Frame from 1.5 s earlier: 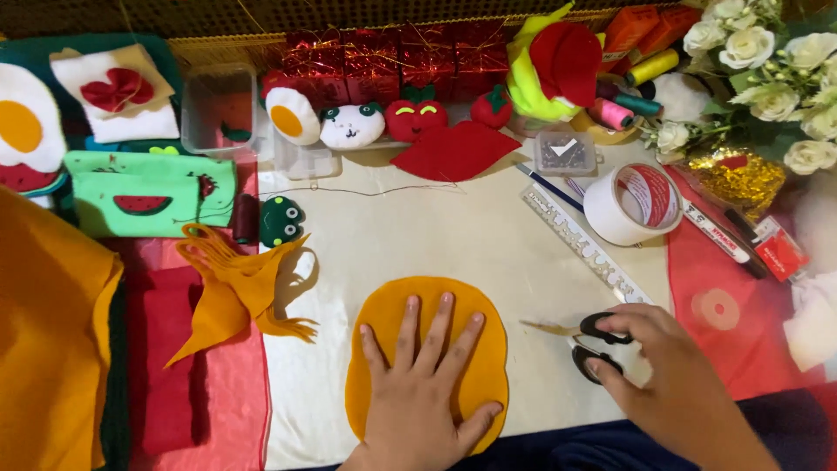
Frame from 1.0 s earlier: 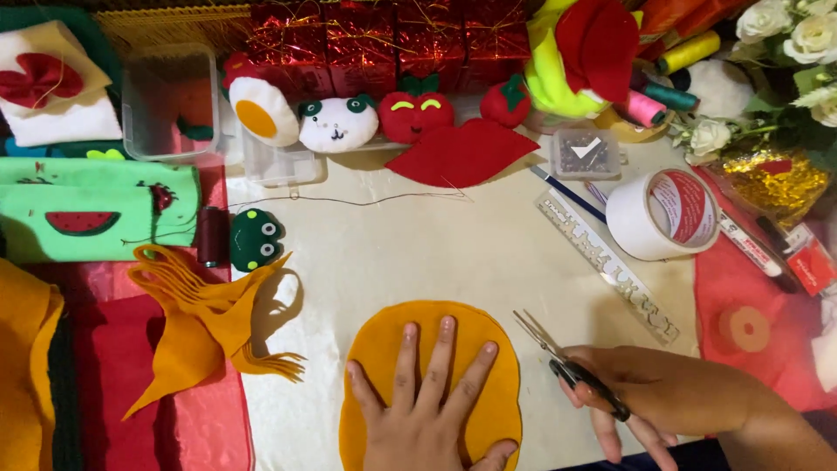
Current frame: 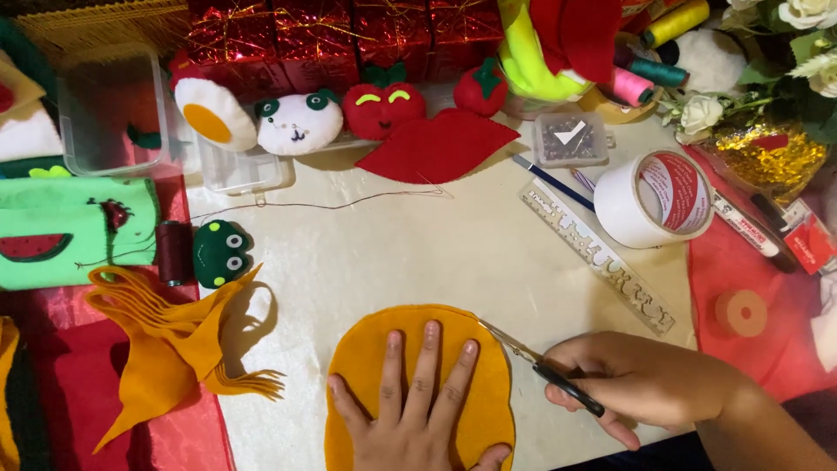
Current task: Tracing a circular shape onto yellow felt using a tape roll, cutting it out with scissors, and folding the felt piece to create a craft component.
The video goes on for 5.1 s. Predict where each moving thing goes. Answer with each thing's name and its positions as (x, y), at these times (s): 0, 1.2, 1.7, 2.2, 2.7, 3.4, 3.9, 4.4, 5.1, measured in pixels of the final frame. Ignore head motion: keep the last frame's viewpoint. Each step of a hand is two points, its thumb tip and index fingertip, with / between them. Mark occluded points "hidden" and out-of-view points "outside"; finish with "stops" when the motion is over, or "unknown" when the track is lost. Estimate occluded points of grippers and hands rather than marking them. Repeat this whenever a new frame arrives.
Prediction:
black-handled scissors: (547, 370) (557, 343) (516, 339) (552, 323) (589, 381) stops
rounded yellow felt cutout: (420, 392) (420, 392) (424, 395) (408, 374) (410, 388) outside outside outside (430, 383)
left hand: (520, 441)/(471, 338) (497, 424)/(468, 340) (380, 391)/(336, 358) (333, 393)/(318, 354) (336, 462)/(332, 452) outside outside outside outside/(358, 428)
right hand: (567, 384)/(573, 409) (550, 407)/(552, 331) (494, 367)/(535, 313) (540, 348)/(566, 294) (561, 412)/(580, 392) outside outside outside (512, 447)/(502, 402)

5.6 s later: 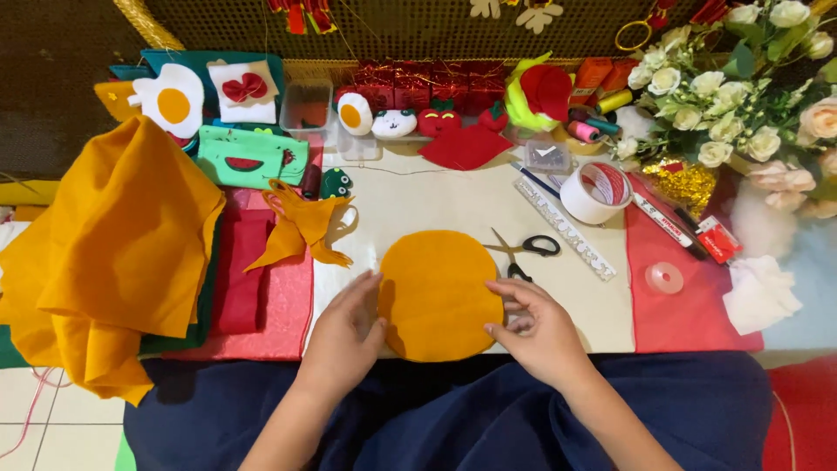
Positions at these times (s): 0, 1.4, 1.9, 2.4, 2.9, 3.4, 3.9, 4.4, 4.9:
left hand: (381, 321)/(382, 275) (127, 339)/(27, 363) (137, 331)/(135, 328) (146, 323)/(126, 312) (145, 320)/(130, 310) (139, 326)/(88, 324) (130, 328)/(46, 338) (90, 290)/outside (130, 331)/(39, 339)
right hand: (490, 324)/(487, 284) (781, 305)/outside (798, 317)/outside (790, 327)/outside (782, 332)/outside (783, 327)/outside (642, 274)/(714, 269) (489, 391)/(517, 414) (514, 403)/(529, 409)

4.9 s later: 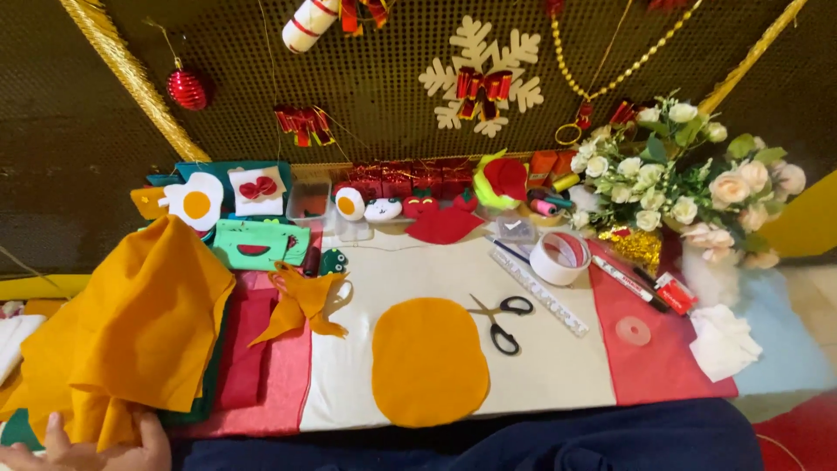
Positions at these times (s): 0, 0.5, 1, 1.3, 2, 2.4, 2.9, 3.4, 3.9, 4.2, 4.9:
left hand: (139, 410)/(57, 420) (141, 406)/(69, 418) (187, 412)/(97, 428) (421, 373)/(409, 322) (412, 412)/(414, 403) (406, 415)/(413, 407) (412, 427)/(431, 402) (429, 434)/(424, 386) (378, 374)/(361, 361) (377, 364)/(365, 374) (384, 352)/(367, 352)
right hand: (486, 441)/(500, 445) (567, 313)/(565, 306) unknown

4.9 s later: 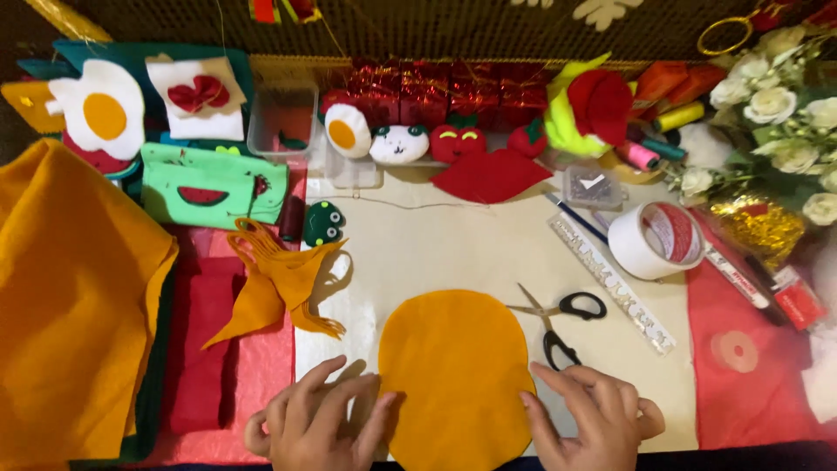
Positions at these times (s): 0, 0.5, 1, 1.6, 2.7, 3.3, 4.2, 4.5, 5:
rounded yellow felt cutout: (455, 381) (456, 380) (453, 383) (453, 383) (447, 384) (454, 374) (461, 360) (462, 362) (487, 402)
left hand: (394, 385)/(368, 381) (441, 437)/(449, 379) (452, 439)/(454, 370) (461, 393)/(457, 324) (409, 344)/(387, 316) (401, 339)/(403, 335) (394, 326)/(419, 328) (381, 323)/(411, 309) (416, 387)/(417, 365)
right hand: (532, 386)/(537, 365) (527, 391)/(530, 336) (495, 418)/(493, 350) (462, 384)/(471, 315) (479, 343)/(491, 317) (504, 328)/(510, 328) (512, 345)/(520, 303) (511, 356)/(536, 302) (554, 431)/(601, 353)

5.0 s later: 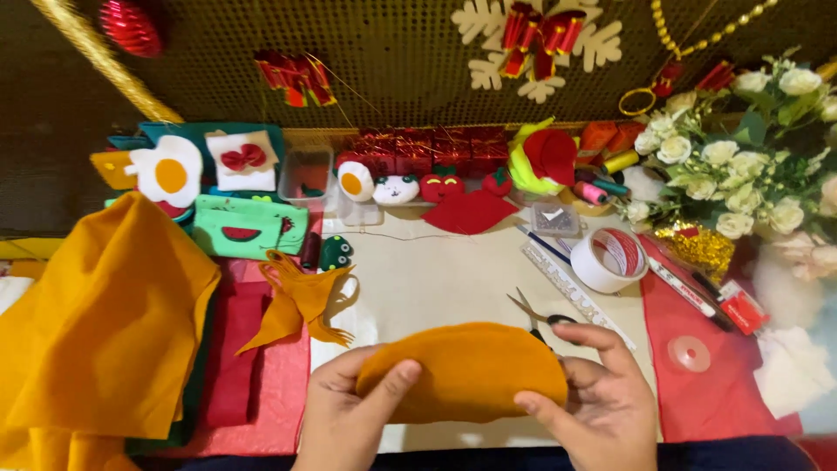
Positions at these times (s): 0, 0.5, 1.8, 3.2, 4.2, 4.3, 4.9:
rounded yellow felt cutout: (464, 373) (513, 442) outside outside outside outside outside
left hand: (410, 365)/(412, 353) (410, 422)/(445, 421) outside outside outside outside outside
right hand: (517, 395)/(551, 333) (585, 426)/(627, 369) outside/(705, 437) outside/(745, 468) outside/(713, 460) outside/(711, 445) outside/(777, 468)

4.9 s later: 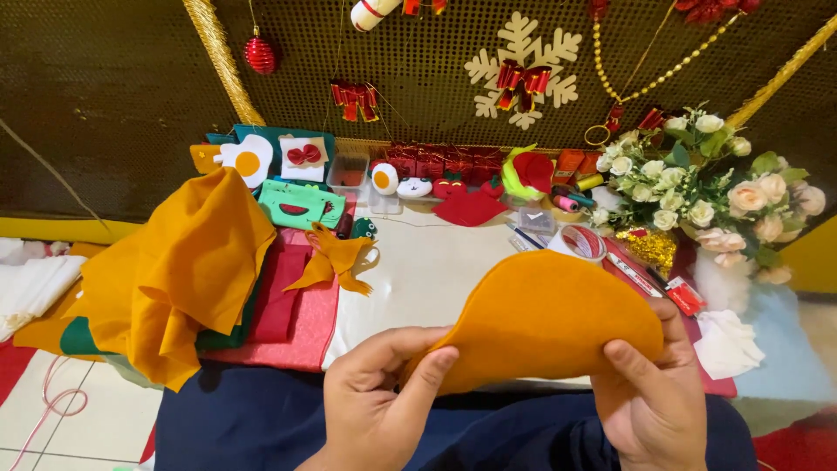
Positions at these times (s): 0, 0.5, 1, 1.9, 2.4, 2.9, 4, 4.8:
rounded yellow felt cutout: (547, 322) (544, 364) (532, 367) (502, 362) (476, 338) (466, 340) (520, 401) (501, 368)
left hand: (452, 354)/(451, 337) (471, 364)/(463, 356) (462, 357)/(458, 348) (426, 341)/(426, 333) (376, 314)/(385, 291) (359, 317)/(371, 283) (443, 366)/(443, 352) (412, 337)/(415, 322)
right hand: (615, 342)/(644, 309) (597, 373)/(635, 322) (579, 387)/(617, 329) (553, 373)/(587, 326) (538, 384)/(584, 322) (530, 402)/(569, 316) (571, 410)/(589, 334) (555, 387)/(581, 294)

